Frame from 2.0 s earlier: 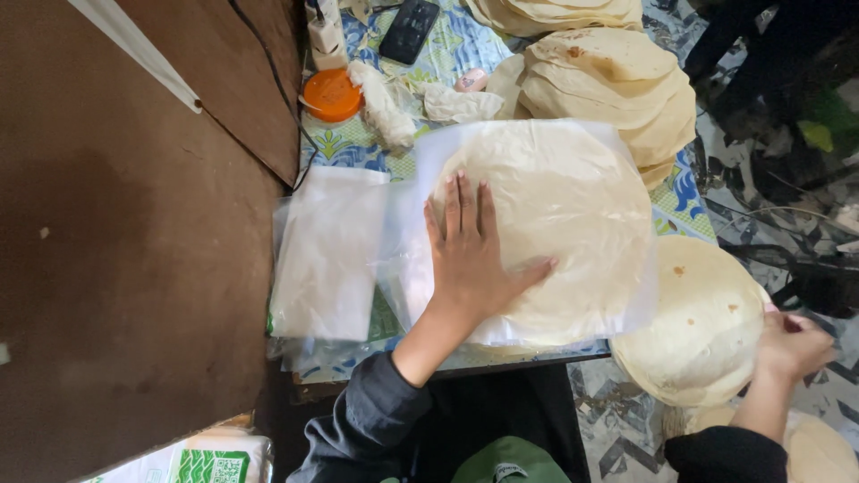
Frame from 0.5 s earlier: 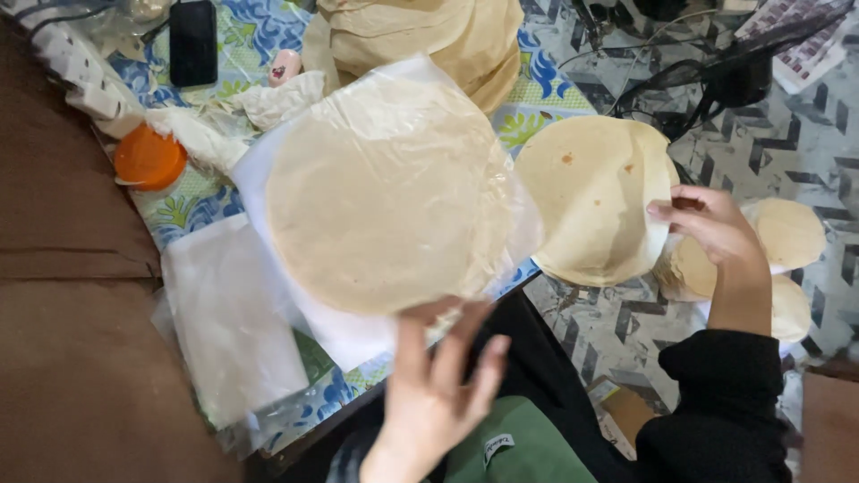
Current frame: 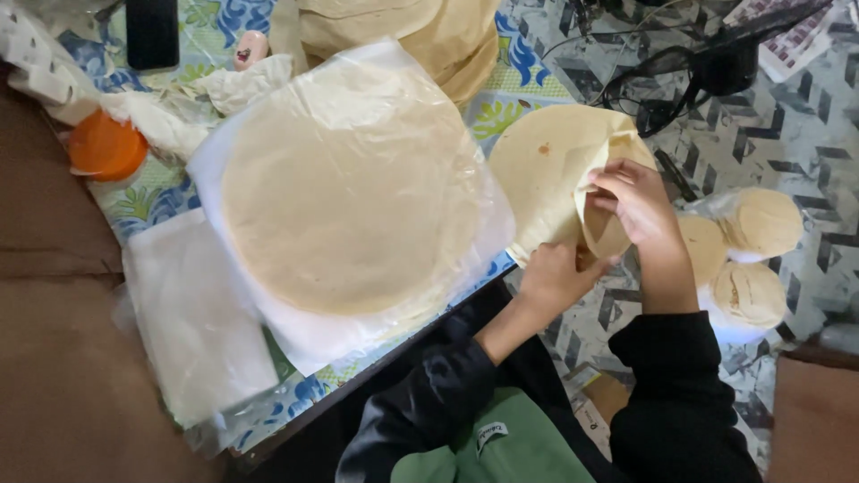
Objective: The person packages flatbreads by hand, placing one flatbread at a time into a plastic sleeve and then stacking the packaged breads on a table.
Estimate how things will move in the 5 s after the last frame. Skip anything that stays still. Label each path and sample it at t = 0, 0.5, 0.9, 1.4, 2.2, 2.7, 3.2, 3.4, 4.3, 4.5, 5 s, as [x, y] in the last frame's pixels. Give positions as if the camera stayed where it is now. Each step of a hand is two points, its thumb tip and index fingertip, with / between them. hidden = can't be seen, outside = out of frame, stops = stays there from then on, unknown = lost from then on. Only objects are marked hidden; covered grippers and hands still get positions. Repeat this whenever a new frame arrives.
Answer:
round flatbread with a few brown spots: [561, 177] [576, 174] [589, 222] [505, 237] [299, 277] [289, 279] [232, 318] [199, 354] stops
translucent plastic sheet: [199, 315] [199, 315] [199, 315] [199, 315] [199, 315] [199, 315] [199, 315] [202, 318] [281, 303] [302, 283] [278, 132]
left hand: [614, 263]/[582, 263] [569, 238]/[568, 231] [537, 329]/[543, 309] [438, 469]/[435, 436] [213, 271]/[220, 259] [227, 275]/[221, 291] [189, 360]/[120, 379] [189, 362]/[136, 372] [224, 423]/[143, 344] [246, 389]/[225, 343] [110, 270]/[39, 267]
right hand: [596, 176]/[601, 173] [576, 225]/[604, 197] [634, 194]/[635, 177] unknown

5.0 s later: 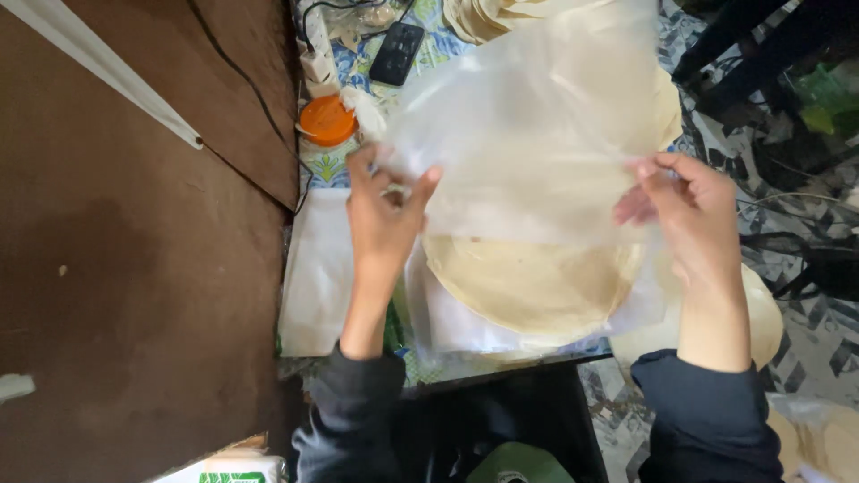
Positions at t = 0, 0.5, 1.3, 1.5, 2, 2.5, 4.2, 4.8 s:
translucent plastic sheet: [530, 141] [561, 173] [538, 212] [534, 221] [529, 225] [522, 234] [525, 218] [525, 218]
plain pale round flatbread: [685, 322] [685, 322] [685, 322] [685, 322] [685, 322] [685, 322] [683, 306] [721, 340]
left hand: [432, 175]/[389, 157] [479, 182]/[411, 104] [456, 260]/[450, 219] [453, 282]/[460, 261] [437, 269]/[387, 226] [510, 226]/[447, 180] unknown
right hand: [648, 165]/[632, 173] [690, 164]/[676, 178] [630, 253]/[621, 209] [632, 278]/[623, 231] [647, 243]/[658, 186] [539, 214]/[560, 160] [754, 292]/[749, 292] [772, 321]/[801, 313]

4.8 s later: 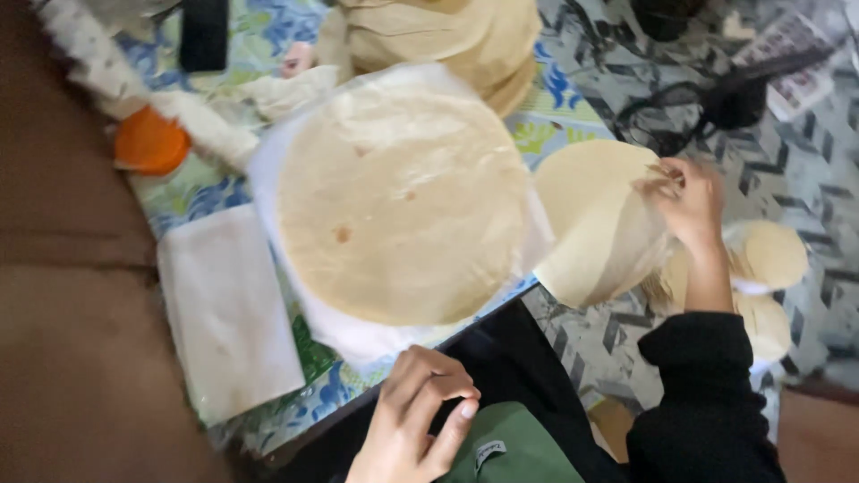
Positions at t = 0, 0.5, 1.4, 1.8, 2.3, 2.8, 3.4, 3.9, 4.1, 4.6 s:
plain pale round flatbread: [601, 221] [575, 197] [557, 197] [520, 187] [538, 185] [542, 189] [651, 291] outside [346, 309] [342, 216]
round flatbread with many brown speckles: hidden hidden hidden [584, 205] [608, 182] [575, 203] [431, 295] stops
left hand: [474, 400]/[466, 389] [531, 302]/[542, 281] [529, 296]/[541, 262] [540, 248]/[533, 232] [556, 224]/[551, 217] [530, 187]/[540, 192] [703, 260]/[713, 235] [350, 358]/[357, 222] [210, 244]/[209, 117] [250, 217]/[227, 174]
right hand: [638, 182]/[659, 164] [643, 168]/[652, 163] [581, 186]/[585, 181] [597, 175]/[584, 175] [667, 148]/[662, 171] [605, 149]/[630, 160] [487, 172]/[504, 143] [598, 193]/[544, 179] [560, 182]/[517, 162] [419, 122]/[408, 101]

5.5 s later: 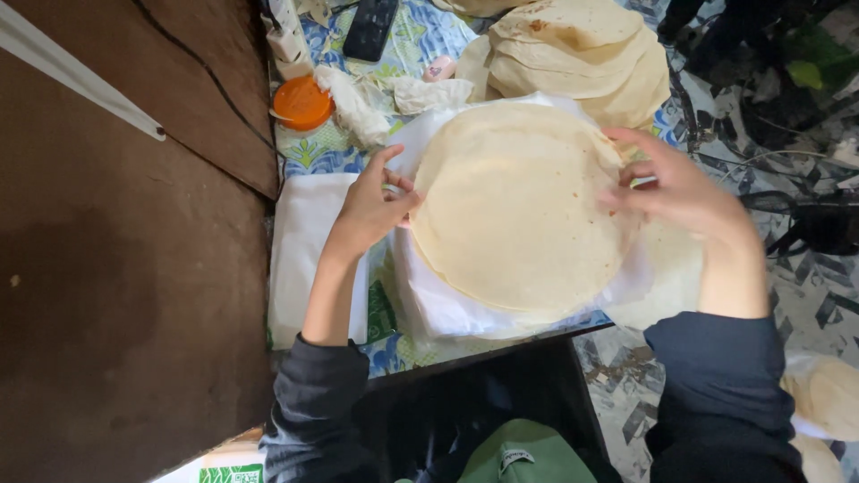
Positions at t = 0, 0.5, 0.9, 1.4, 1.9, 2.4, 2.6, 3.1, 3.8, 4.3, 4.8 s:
translucent plastic sheet: [311, 258] [311, 258] [311, 258] [322, 258] [327, 259] [326, 267] [427, 260] [543, 225] [653, 150] [554, 190] [540, 186]
left hand: [421, 197]/[400, 149] [389, 250]/[357, 201] [338, 291]/[301, 277] [330, 295]/[285, 279] [337, 312]/[329, 299] [354, 298]/[343, 271] [344, 282]/[331, 270] [407, 239]/[403, 236] [434, 219]/[451, 185] [462, 226]/[456, 222] [443, 202]/[427, 219]
right hand: [602, 197]/[599, 137] [632, 216]/[630, 145] [613, 179]/[627, 128] [411, 345]/[383, 309] [377, 273]/[349, 241] [364, 280]/[326, 261] [506, 200]/[478, 181] [609, 186]/[603, 162] [813, 147]/[738, 85] [641, 153]/[622, 131] [628, 181]/[645, 127]

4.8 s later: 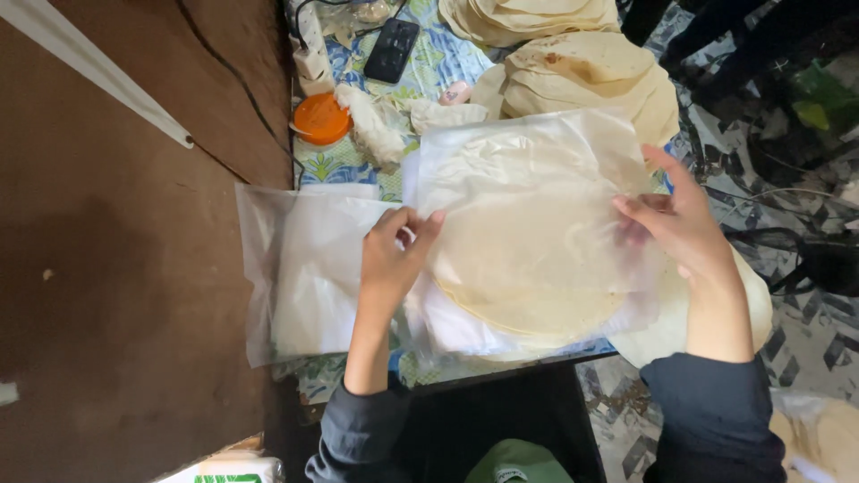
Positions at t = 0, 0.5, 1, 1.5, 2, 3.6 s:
translucent plastic sheet: [534, 208] [525, 228] [520, 236] stops
left hand: [440, 218]/[424, 234] [436, 282]/[437, 289] [434, 307]/[428, 305] [534, 241]/[496, 171] [485, 228]/[408, 183] [527, 292]/[513, 248]
right hand: [620, 208]/[637, 157] [641, 270]/[638, 226] [643, 288]/[640, 240] [529, 216]/[543, 156] [660, 222]/[671, 205] [717, 281]/[748, 273]

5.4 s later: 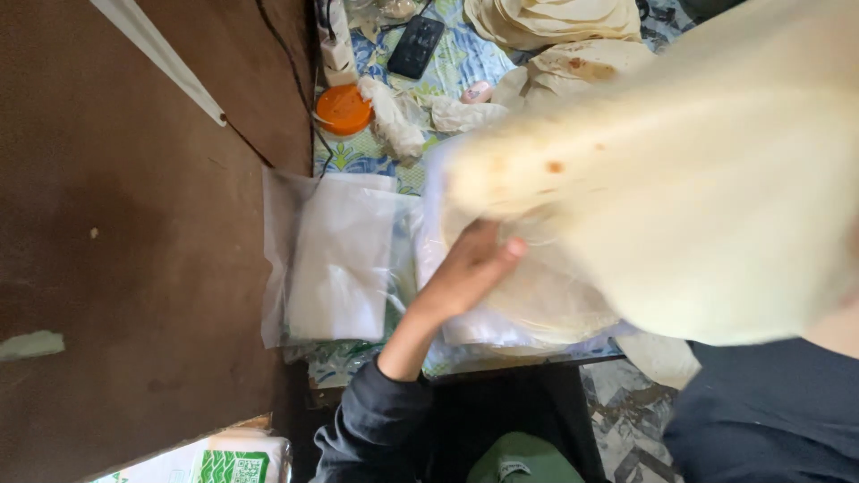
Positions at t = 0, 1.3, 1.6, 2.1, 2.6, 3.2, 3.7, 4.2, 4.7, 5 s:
round flatbread with many brown speckles: [671, 188] [566, 217] [550, 225] [556, 234] stops
translucent plastic sheet: [341, 259] [341, 259] [341, 259] [339, 263] [605, 158] [652, 174] [694, 172] [572, 226] [560, 227] [557, 229]
left hand: [521, 245]/[519, 201] [473, 222]/[436, 162] [466, 261]/[411, 190] [356, 273]/[354, 261] [548, 326]/[544, 266] [495, 206]/[499, 180] [519, 236]/[508, 126] [477, 211]/[420, 157] [463, 261]/[404, 202] [460, 260]/[414, 206]
right hand: [829, 10]/[800, 10] [642, 237]/[665, 162] [610, 278]/[670, 173] [597, 253]/[623, 191] [562, 271]/[551, 214] [750, 215]/[748, 202] [849, 192]/[839, 201] [666, 179]/[695, 142] [630, 195]/[634, 171] [637, 208]/[659, 174]

